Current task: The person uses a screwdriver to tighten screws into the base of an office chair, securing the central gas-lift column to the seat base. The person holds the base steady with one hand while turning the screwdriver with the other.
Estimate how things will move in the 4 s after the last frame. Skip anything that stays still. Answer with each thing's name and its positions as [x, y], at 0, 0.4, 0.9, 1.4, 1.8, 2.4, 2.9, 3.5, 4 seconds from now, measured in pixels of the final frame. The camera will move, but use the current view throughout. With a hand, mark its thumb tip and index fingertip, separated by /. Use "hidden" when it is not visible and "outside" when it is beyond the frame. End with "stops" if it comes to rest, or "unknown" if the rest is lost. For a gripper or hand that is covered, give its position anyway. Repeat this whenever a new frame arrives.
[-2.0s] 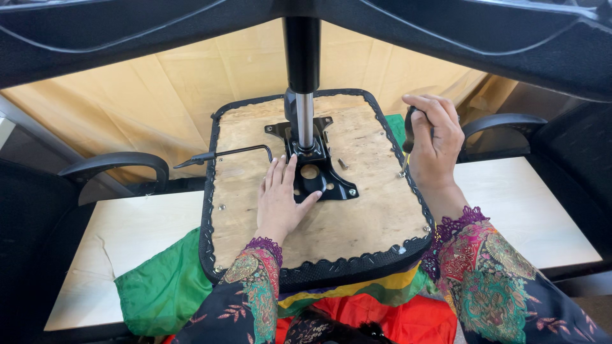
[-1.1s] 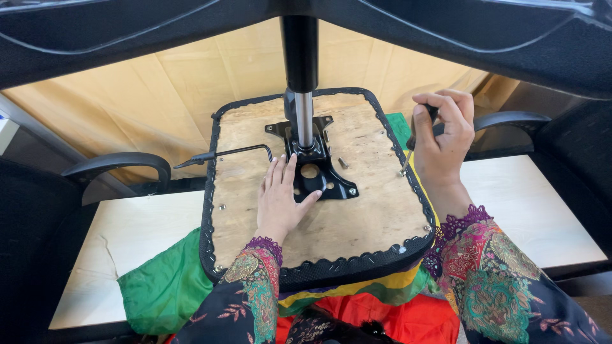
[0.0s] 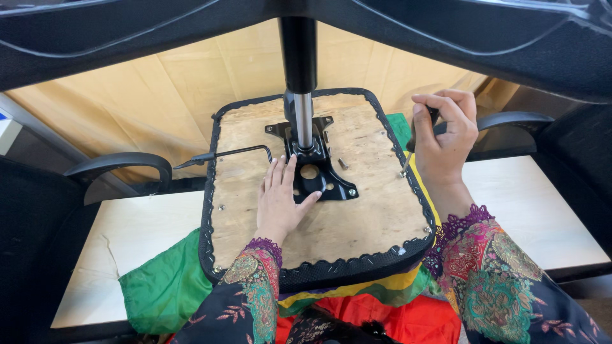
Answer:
right hand: [418, 104]/[415, 100] [427, 107]/[423, 105] [431, 109]/[428, 94] [421, 107]/[421, 101] [433, 110]/[424, 106] [425, 107]/[414, 99] [426, 108]/[418, 99] [420, 108]/[416, 102] [420, 106]/[421, 105]

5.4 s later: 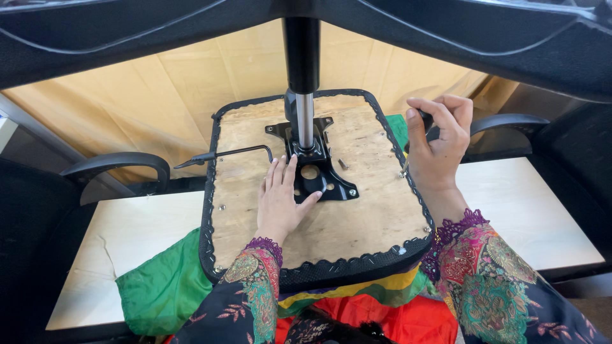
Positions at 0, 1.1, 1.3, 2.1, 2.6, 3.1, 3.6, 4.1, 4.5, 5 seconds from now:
right hand: [409, 111]/[411, 102] [415, 111]/[413, 107] [408, 110]/[409, 105] [422, 112]/[413, 105] [411, 112]/[407, 105] [404, 113]/[408, 108] [416, 114]/[413, 108] [430, 112]/[416, 106] [411, 114]/[409, 108] [408, 113]/[410, 106]

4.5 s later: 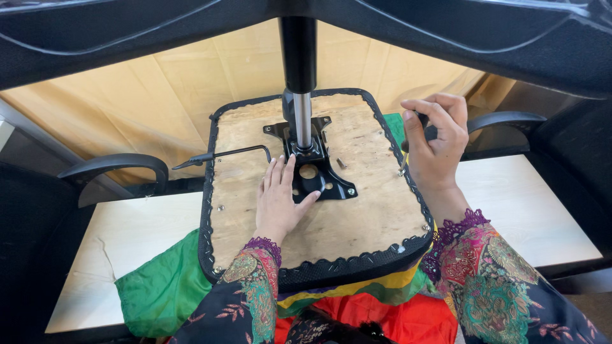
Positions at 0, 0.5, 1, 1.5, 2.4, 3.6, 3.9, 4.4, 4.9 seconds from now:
black-handled screwdriver: [406, 144] [407, 145] [408, 144] [410, 142] [440, 128] [384, 166] stops
right hand: [408, 112]/[406, 106] [406, 111]/[407, 105] [410, 113]/[412, 104] [416, 114]/[413, 102] [449, 105]/[463, 83] [388, 170]/[404, 171] [398, 166]/[407, 165] [394, 171]/[392, 164] [402, 169]/[402, 166]

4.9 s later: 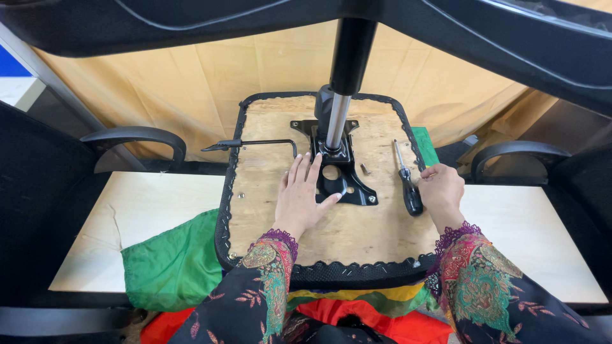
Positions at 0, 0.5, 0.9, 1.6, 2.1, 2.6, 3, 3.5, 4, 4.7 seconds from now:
right hand: [423, 180]/[424, 177] [420, 182]/[428, 182] [427, 177]/[430, 176] [428, 181]/[435, 182] [432, 170]/[439, 171] [433, 179]/[442, 185] [429, 181]/[423, 177] [430, 180]/[425, 176] [432, 182]/[432, 177] [433, 182]/[434, 179]

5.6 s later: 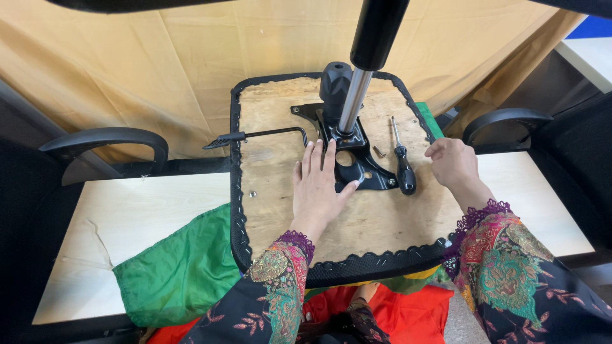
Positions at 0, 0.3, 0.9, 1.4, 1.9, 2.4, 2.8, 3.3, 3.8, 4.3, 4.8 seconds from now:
right hand: [437, 161]/[430, 155] [438, 157]/[442, 156] [436, 156]/[444, 154] [435, 159]/[440, 153] [440, 164]/[433, 156] [442, 160]/[439, 157] [438, 157]/[442, 155] [441, 156]/[442, 152] [439, 160]/[439, 152] stops

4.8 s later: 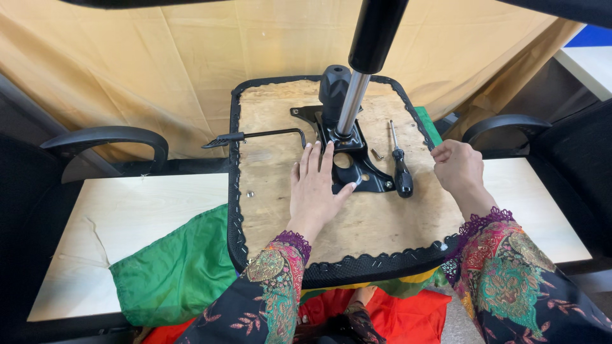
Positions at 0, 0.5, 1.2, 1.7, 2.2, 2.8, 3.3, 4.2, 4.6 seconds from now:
black-handled screwdriver: [399, 158] [399, 158] [399, 158] [399, 158] [399, 158] [399, 158] [399, 158] [419, 141] [458, 146]
silver screw: hidden hidden hidden [428, 170] [427, 157] [399, 150] [376, 145] stops
left hand: [354, 186]/[329, 142] [354, 186]/[329, 142] [354, 186]/[328, 142] [355, 185]/[329, 141] [354, 185]/[330, 139] [352, 185]/[328, 140] [353, 188]/[328, 141] [348, 192]/[330, 155] [348, 193]/[330, 161]
right hand: [441, 162]/[435, 155] [440, 163]/[433, 157] [440, 166]/[430, 158] [431, 169]/[429, 164] [427, 159]/[430, 157] [384, 142]/[376, 142] [404, 142]/[398, 136] [426, 154]/[435, 155] [472, 114]/[487, 111]

